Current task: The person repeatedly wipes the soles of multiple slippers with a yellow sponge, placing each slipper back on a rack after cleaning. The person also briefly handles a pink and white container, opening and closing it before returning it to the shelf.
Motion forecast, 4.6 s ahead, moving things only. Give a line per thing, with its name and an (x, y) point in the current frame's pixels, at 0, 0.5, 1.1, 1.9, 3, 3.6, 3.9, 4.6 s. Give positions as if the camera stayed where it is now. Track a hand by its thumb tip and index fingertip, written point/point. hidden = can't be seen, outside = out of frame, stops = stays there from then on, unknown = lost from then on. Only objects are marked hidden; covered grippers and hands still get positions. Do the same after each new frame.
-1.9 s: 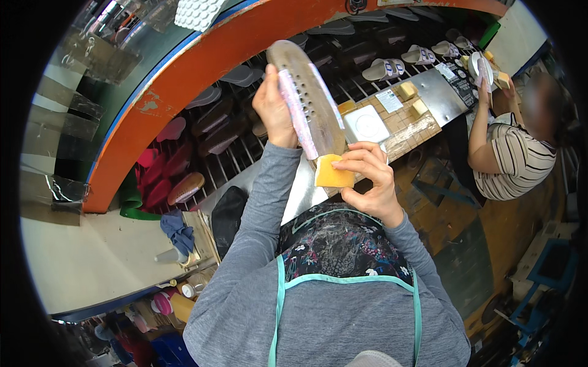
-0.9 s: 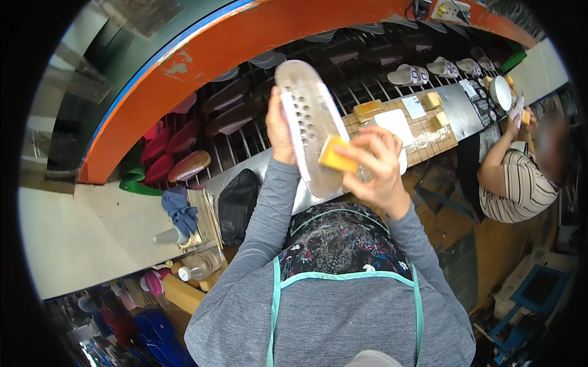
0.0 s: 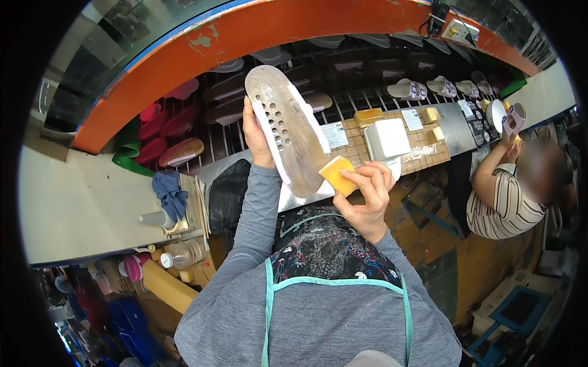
yellow sponge: (339, 176) (357, 150) (366, 167) (376, 172) (414, 208) (401, 188) (391, 181) (358, 161)
pink two-strap slipper with tan sole: (287, 130) (341, 117) (353, 114) (323, 95) (341, 93) stops
pink two-strap slipper with tan sole: (407, 90) (407, 90) (407, 90) (407, 90) (400, 91) (355, 107) (315, 162) (366, 155)
left hand: (244, 100)/(269, 88) (307, 73)/(324, 81) (321, 74)/(338, 83) (285, 74)/(296, 76) (404, 107)/(391, 94) (325, 154)/(320, 154) (312, 200)/(307, 179) (310, 148)/(343, 146)
right hand: (338, 192)/(343, 173) (358, 168)/(363, 145) (365, 183)/(377, 163) (376, 183)/(381, 166) (412, 212)/(422, 206) (396, 195)/(406, 184) (387, 190)/(393, 178) (365, 179)/(362, 157)

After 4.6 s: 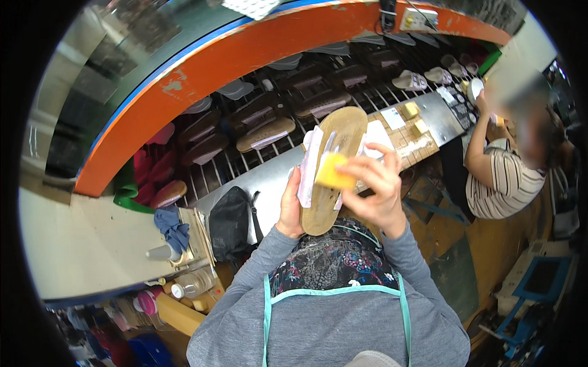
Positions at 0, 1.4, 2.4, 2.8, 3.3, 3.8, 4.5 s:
yellow sponge: (336, 172) (341, 182) (339, 173) (318, 166) (319, 180) (324, 139) (346, 175)
pink two-strap slipper with tan sole: (331, 167) (359, 152) (338, 73) (298, 88) (253, 117) (283, 125) (365, 122)
left hand: (291, 166)/(324, 158) (307, 125)/(341, 119) (279, 132)/(298, 107) (258, 127)/(286, 105) (243, 150)/(264, 125) (266, 142)/(290, 125) (310, 126)/(336, 119)
right hand: (346, 187)/(338, 167) (356, 196)/(345, 179) (345, 192)/(350, 162) (330, 184)/(323, 162) (320, 196)/(322, 176) (330, 159)/(329, 133) (351, 192)/(350, 170)

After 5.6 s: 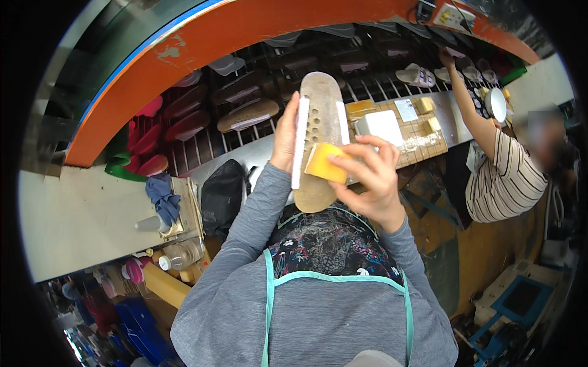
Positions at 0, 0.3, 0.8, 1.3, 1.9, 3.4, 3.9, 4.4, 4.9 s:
yellow sponge: (327, 162) (320, 164) (314, 142) (325, 179) (349, 184) (340, 166) (326, 164) (336, 146) (352, 151)
pink two-strap slipper with tan sole: (319, 139) (312, 153) (311, 164) (331, 125) (333, 95) (282, 125) (283, 116) (321, 116) (329, 99)
left hand: (294, 94)/(322, 98) (291, 109)/(306, 118) (290, 119)/(305, 132) (317, 83)/(329, 95) (306, 57)/(324, 66) (236, 96)/(269, 84) (249, 83)/(275, 79) (307, 76)/(319, 85) (321, 56)/(331, 61)
right hand: (339, 183)/(334, 161) (332, 179)/(324, 160) (327, 160)/(315, 139) (338, 192)/(327, 176) (351, 201)/(356, 176) (332, 178)/(346, 161) (329, 180)/(326, 162) (336, 161)/(343, 141) (351, 171)/(360, 154)

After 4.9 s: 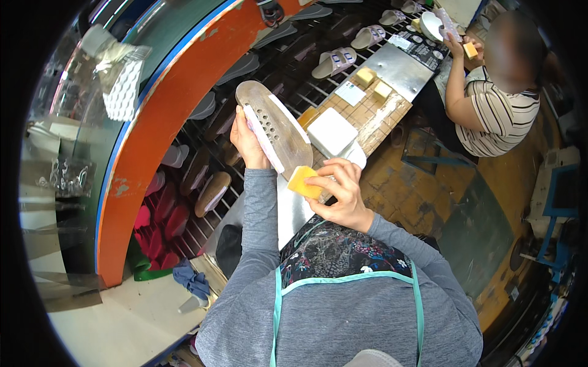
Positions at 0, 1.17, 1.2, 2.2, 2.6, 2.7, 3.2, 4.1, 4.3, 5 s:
yellow sponge: (305, 183) (401, 149) (401, 150) (364, 169) (351, 156) (325, 153) (263, 214) (281, 198) (293, 202) (314, 208)
pink two-strap slipper with tan sole: (274, 131) (298, 103) (298, 103) (275, 112) stops
pink two-strap slipper with tan sole: (334, 62) (334, 62) (334, 62) (276, 185) (275, 180) (276, 161) (262, 206) (276, 198) (285, 180) (262, 136)
left hand: (235, 109)/(248, 104) (307, 113)/(302, 118) (311, 108)/(306, 113) (288, 197)/(283, 206) (270, 180)/(275, 170) (253, 172)/(273, 157) (236, 219)/(261, 197) (248, 201)/(277, 180) (253, 181)/(285, 161) (242, 169)/(269, 134)
right hand: (315, 198)/(312, 182) (398, 158)/(406, 146) (399, 158)/(406, 147) (365, 177)/(363, 164) (352, 165)/(355, 148) (334, 164)/(336, 141) (283, 219)/(263, 209) (300, 206)/(279, 197) (315, 210)/(294, 202) (321, 216)/(319, 190)

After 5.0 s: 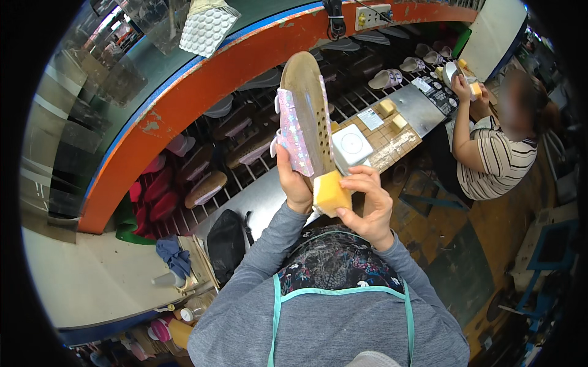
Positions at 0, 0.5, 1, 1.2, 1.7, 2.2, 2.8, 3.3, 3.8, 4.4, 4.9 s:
yellow sponge: (332, 194) (327, 181) (296, 191) (296, 172) (314, 200) (370, 186) (307, 212) (279, 165) (290, 179) (322, 200) (324, 189)
pink two-strap slipper with tan sole: (304, 119) (265, 140) (250, 154) (250, 156) (265, 152) (241, 166) (297, 178) (278, 192) (283, 176) (302, 137) (296, 138)
left hand: (274, 147)/(304, 125) (236, 157)/(257, 137) (224, 176)/(241, 154) (224, 173)/(244, 152) (239, 161)/(258, 147) (216, 164)/(235, 139) (272, 140)/(294, 139) (258, 153)/(275, 159) (263, 135)/(277, 144) (272, 99)/(287, 108) (253, 110)/(272, 110)
right hand: (335, 204)/(340, 178) (329, 199)/(321, 182) (299, 203)/(300, 185) (297, 186)/(295, 165) (320, 209)/(316, 191) (370, 192)/(372, 180) (323, 219)/(306, 204) (297, 176)/(281, 161) (306, 190)/(290, 175) (333, 213)/(324, 196) (338, 204)/(329, 188)

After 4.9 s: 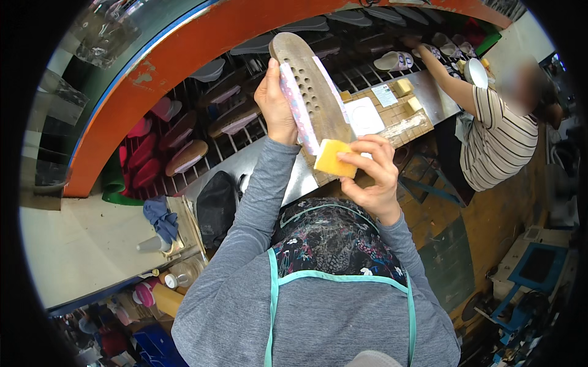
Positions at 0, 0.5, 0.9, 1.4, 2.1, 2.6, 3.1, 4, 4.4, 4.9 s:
yellow sponge: (335, 159) (297, 149) (291, 177) (307, 155) (339, 152) (342, 166) (351, 155) (325, 144) (387, 166) (414, 178)
pink two-strap slipper with tan sole: (311, 99) (280, 133) (240, 134) (246, 133) (306, 109) (314, 95) (312, 99) (294, 107) (282, 70) (323, 79)
left hand: (267, 63)/(288, 66) (238, 96)/(259, 93) (184, 125)/(203, 103) (193, 117)/(222, 93) (267, 73)/(289, 76) (276, 64)/(297, 67) (278, 62)/(293, 63) (265, 75)/(281, 74) (253, 74)/(261, 71) (314, 88)/(308, 88)
right hand: (347, 178)/(342, 159) (309, 169)/(298, 148) (300, 191)/(296, 171) (305, 175)/(307, 155) (346, 168)/(342, 147) (349, 176)/(353, 156) (352, 173)/(353, 152) (330, 160)/(329, 140) (387, 173)/(394, 162) (413, 183)/(422, 175)

